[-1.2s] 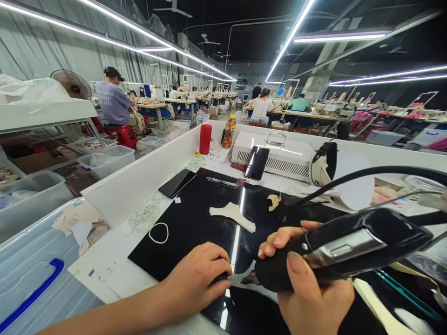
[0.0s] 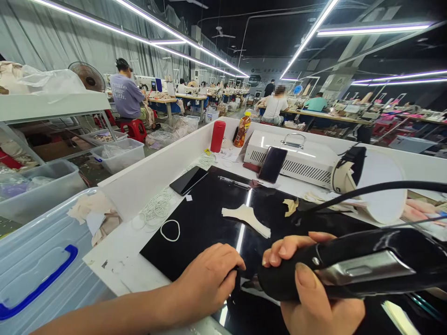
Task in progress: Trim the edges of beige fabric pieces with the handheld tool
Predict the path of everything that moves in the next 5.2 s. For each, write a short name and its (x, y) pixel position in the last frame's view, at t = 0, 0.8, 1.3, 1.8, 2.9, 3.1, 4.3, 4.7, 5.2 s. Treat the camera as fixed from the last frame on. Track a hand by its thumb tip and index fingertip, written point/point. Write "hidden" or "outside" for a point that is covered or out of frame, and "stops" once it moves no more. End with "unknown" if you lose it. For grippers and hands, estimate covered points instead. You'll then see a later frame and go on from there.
black handheld cutting tool: (360, 267) (431, 273) (419, 268) (398, 261) (383, 272) (379, 269) (446, 286) outside (444, 285)
gray curved template: (250, 287) (275, 289) (279, 290) (274, 289) (263, 287) (263, 285) (274, 290) (273, 292) (273, 294)
left hand: (232, 272)/(246, 274) (252, 274)/(266, 272) (263, 303)/(284, 282) (256, 303)/(281, 275) (253, 304)/(284, 271) (252, 302)/(282, 273) (285, 331)/(288, 288) outside/(288, 287) outside/(288, 284)
right hand: (295, 257)/(310, 241) (356, 248)/(389, 242) (338, 247)/(368, 239) (327, 243)/(355, 235) (314, 258)/(332, 241) (315, 251)/(332, 238) (359, 253)/(391, 252) (358, 258)/(387, 253) (356, 257)/(385, 255)

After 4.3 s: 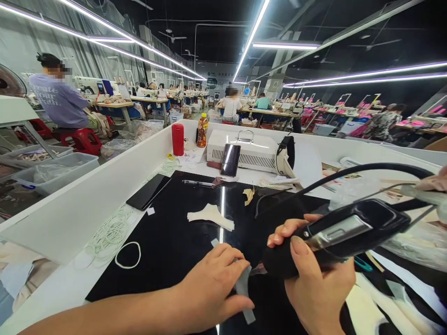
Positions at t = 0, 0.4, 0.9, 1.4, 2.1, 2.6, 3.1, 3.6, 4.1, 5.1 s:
black handheld cutting tool: (335, 238) (337, 240) (334, 239) (347, 254) (362, 282) (386, 267) (377, 292) (386, 301) (387, 303) hidden
gray curved template: (242, 282) (242, 284) (242, 286) (242, 284) (243, 284) (249, 302) (254, 311) (255, 310) (259, 300) (258, 301)
left hand: (254, 317)/(252, 275) (257, 331)/(253, 274) (255, 334)/(253, 271) (254, 334)/(253, 270) outside/(253, 270) (239, 283)/(246, 291) outside/(259, 317) (250, 333)/(261, 314) outside/(268, 321) outside/(266, 322)
right hand: (287, 230)/(307, 221) (287, 234)/(304, 224) (286, 234)/(303, 225) (290, 246)/(306, 233) (305, 269)/(316, 251) (324, 255)/(349, 241) (320, 282)/(334, 258) (319, 283)/(336, 264) (324, 288)/(340, 263) unknown

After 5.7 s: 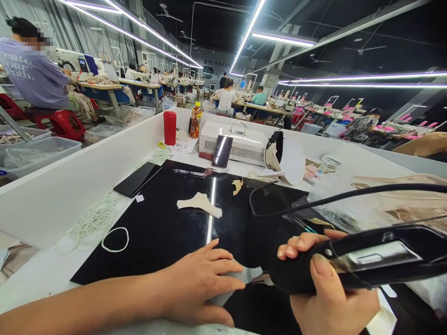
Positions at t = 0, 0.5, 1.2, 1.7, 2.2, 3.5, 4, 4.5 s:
black handheld cutting tool: (367, 261) (372, 258) (372, 252) (361, 224) stops
gray curved template: (239, 279) (240, 279) (231, 276) (232, 267) (213, 229) hidden hidden hidden
beige curved fabric piece: hidden hidden hidden hidden (220, 229) (199, 202) (204, 204) (199, 202)
left hand: (233, 328)/(250, 292) (233, 328)/(249, 291) (223, 277)/(233, 261) (223, 272)/(224, 269) (213, 230)/(212, 217) (190, 201)/(193, 203) (204, 214)/(207, 218) (278, 311)/(279, 312)
right hand: (306, 247)/(326, 236) (309, 243)/(330, 235) (316, 239)/(341, 232) unknown

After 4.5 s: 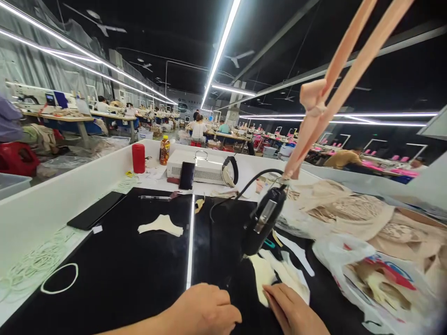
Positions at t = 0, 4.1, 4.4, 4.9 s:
gray curved template: hidden (186, 308) (198, 298) (201, 289)
left hand: (232, 320)/(234, 321) (179, 283)/(183, 288) (188, 290)/(195, 296) (190, 285)/(198, 281)

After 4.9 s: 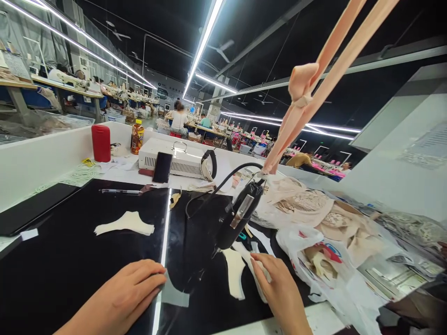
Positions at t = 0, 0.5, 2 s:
right hand: (254, 262)/(250, 257) (263, 244)/(264, 242) (234, 241)/(237, 235)

